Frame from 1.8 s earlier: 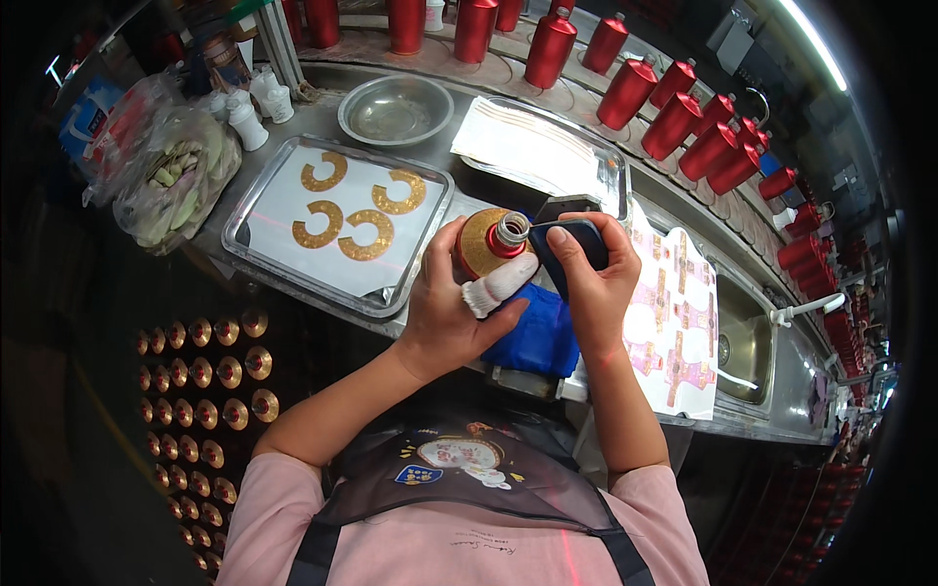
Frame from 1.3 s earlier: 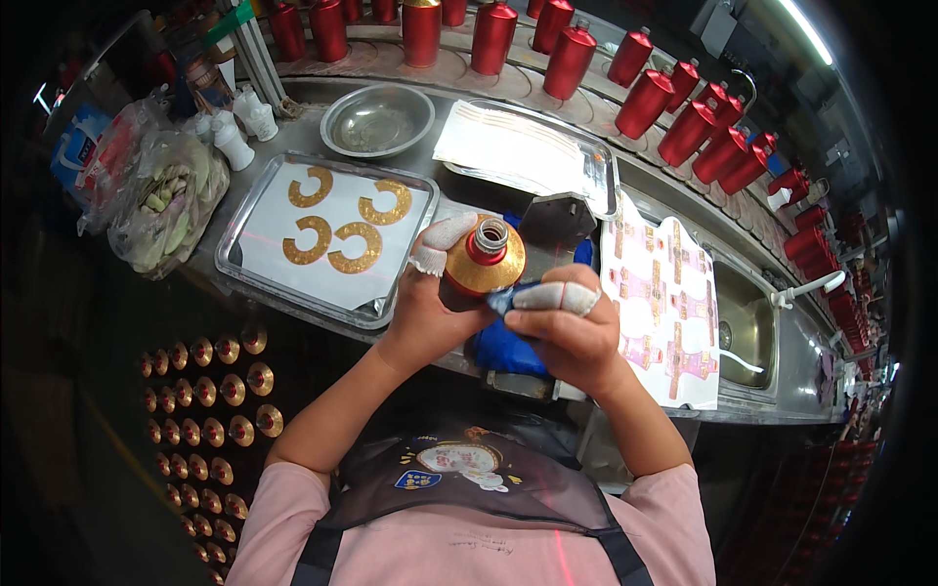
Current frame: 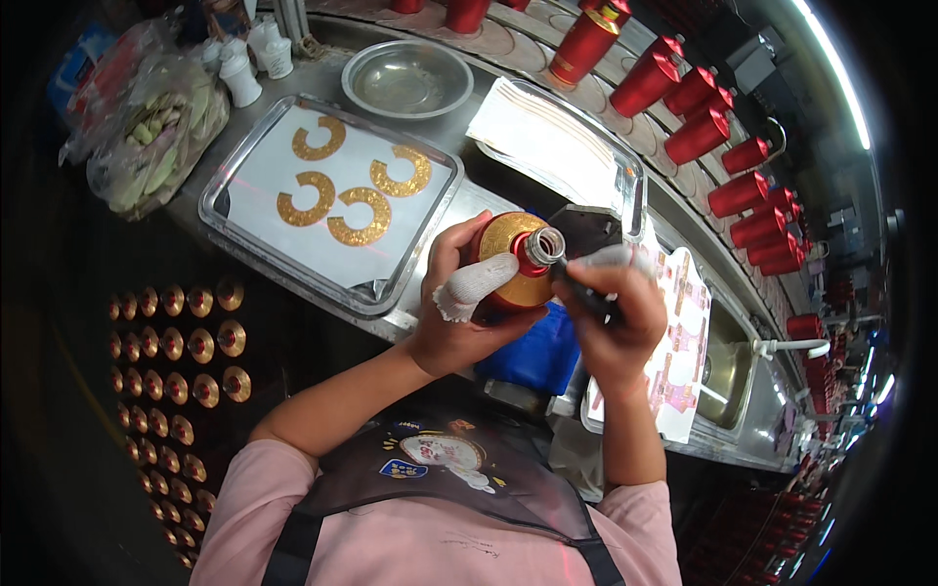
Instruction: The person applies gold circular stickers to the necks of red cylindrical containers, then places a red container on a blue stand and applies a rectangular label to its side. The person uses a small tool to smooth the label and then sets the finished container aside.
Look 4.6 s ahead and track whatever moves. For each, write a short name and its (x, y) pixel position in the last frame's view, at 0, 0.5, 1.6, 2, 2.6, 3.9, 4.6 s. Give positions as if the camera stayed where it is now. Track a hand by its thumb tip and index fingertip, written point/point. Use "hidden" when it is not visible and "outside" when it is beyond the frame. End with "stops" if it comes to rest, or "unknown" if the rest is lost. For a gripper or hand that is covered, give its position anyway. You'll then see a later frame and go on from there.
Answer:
red bottle with gold shoulder: (509, 264) (486, 234) (557, 297) (546, 307) (555, 299) stops
dark blue flat scraper: (583, 294) (519, 268) hidden hidden hidden (607, 392) (694, 381)
left hand: (537, 314)/(510, 241) (506, 283)/(472, 188) (593, 288)/(552, 205) (579, 296)/(546, 240) (581, 320)/(539, 219) (470, 82)/(472, 61) (677, 284)/(708, 245)
right hand: (563, 285)/(571, 271) (516, 280)/(511, 252) (529, 407)/(587, 330) (522, 403)/(576, 330) (528, 392)/(579, 321) (602, 357)/(621, 311) (684, 321)/(676, 325)

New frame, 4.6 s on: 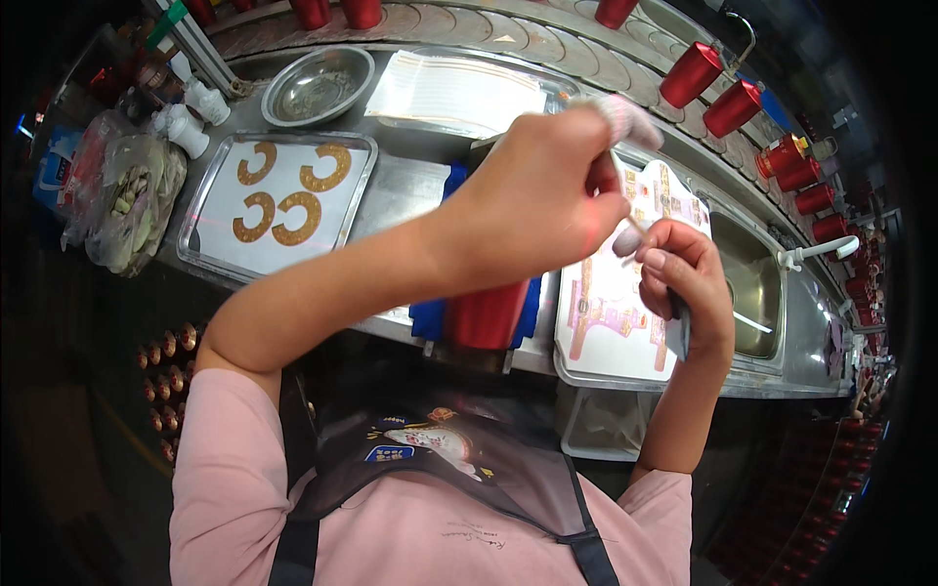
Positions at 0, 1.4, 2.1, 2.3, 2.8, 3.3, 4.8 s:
dark blue flat scraper: (680, 322) hidden (554, 408) (552, 414) (548, 421) (548, 417) (541, 405)
thin gold decal strip: (635, 224) (511, 331) (510, 338) (507, 339) (501, 344) stops
left hand: (612, 202)/(644, 142) (469, 334)/(459, 252) (487, 331)/(448, 241) (485, 336)/(451, 242) (474, 332)/(449, 244) stops
right hand: (650, 248)/(645, 255) (538, 331)/(542, 339) (540, 346)/(542, 351) (537, 348)/(540, 354) (533, 361)/(534, 365) (535, 351)/(538, 357) (530, 346)/(532, 350)

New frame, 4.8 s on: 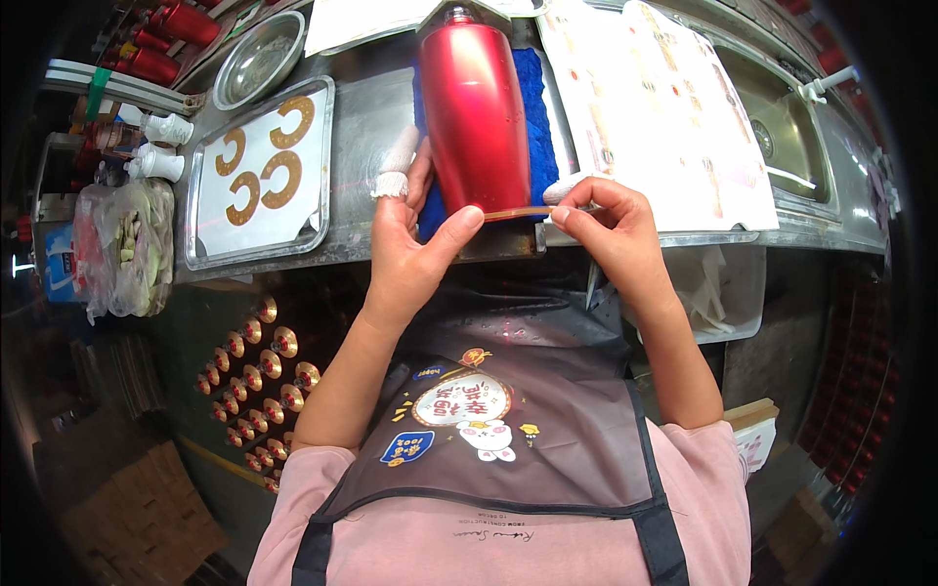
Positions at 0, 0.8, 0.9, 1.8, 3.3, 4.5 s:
thin gold decal strip: (514, 212) (514, 213) (516, 213) (533, 208) (519, 212) (509, 216)
left hand: (476, 209)/(421, 134) (482, 221)/(433, 146) (483, 248)/(469, 193) (479, 243)/(505, 207) (467, 249)/(480, 212) (466, 261)/(462, 216)

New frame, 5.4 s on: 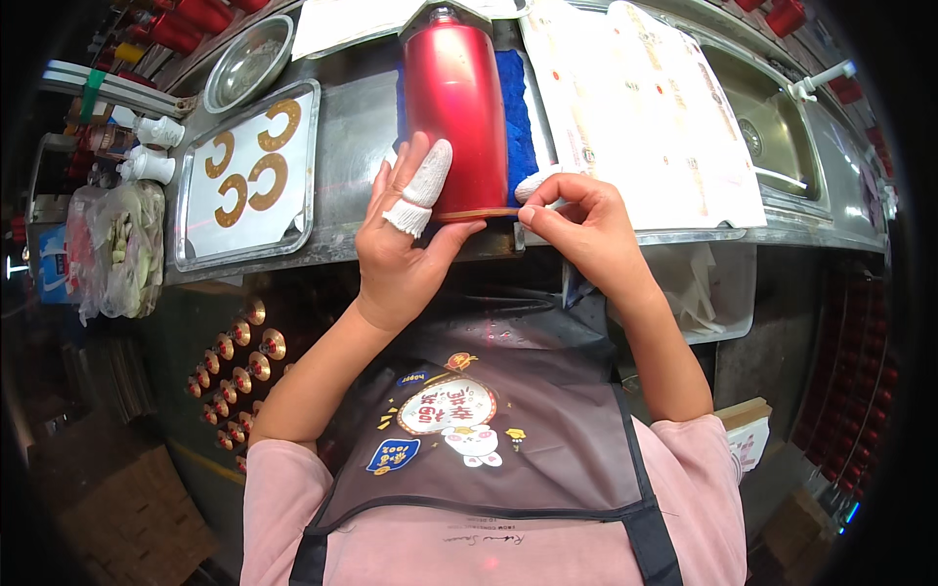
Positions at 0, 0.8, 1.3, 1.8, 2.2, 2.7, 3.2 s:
dark blue flat scraper: (569, 281) (578, 279) (565, 281) (578, 286) (576, 274) (566, 282) (575, 302)
thin gold decal strip: (481, 214) (501, 212) (475, 215) (485, 215) (495, 212) (482, 214) (482, 214)
left hand: (471, 225)/(448, 152) (454, 247)/(470, 210) (477, 224)/(446, 151) (451, 260)/(435, 212) (459, 248)/(467, 211) (472, 216)/(459, 151) (447, 263)/(434, 216)

